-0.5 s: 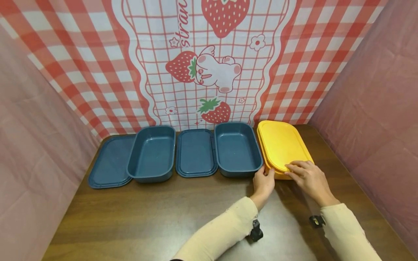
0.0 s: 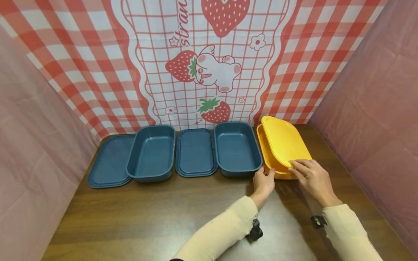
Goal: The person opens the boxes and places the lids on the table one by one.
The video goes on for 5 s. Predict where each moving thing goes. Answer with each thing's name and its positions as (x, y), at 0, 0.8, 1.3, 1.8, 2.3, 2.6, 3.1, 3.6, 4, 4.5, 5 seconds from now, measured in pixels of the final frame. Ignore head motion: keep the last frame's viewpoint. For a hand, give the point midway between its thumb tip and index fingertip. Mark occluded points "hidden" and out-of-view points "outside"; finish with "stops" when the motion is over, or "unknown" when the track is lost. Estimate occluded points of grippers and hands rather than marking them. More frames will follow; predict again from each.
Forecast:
yellow plastic lid: (286, 142) (301, 129) (310, 134) (318, 134) (322, 136) (324, 137) (325, 139) (325, 143) (324, 146) (323, 148) (322, 150)
right hand: (292, 165) (318, 154) (330, 152) (341, 152) (344, 153) (347, 156) (347, 157) (345, 161) (343, 164) (339, 165) (336, 170)

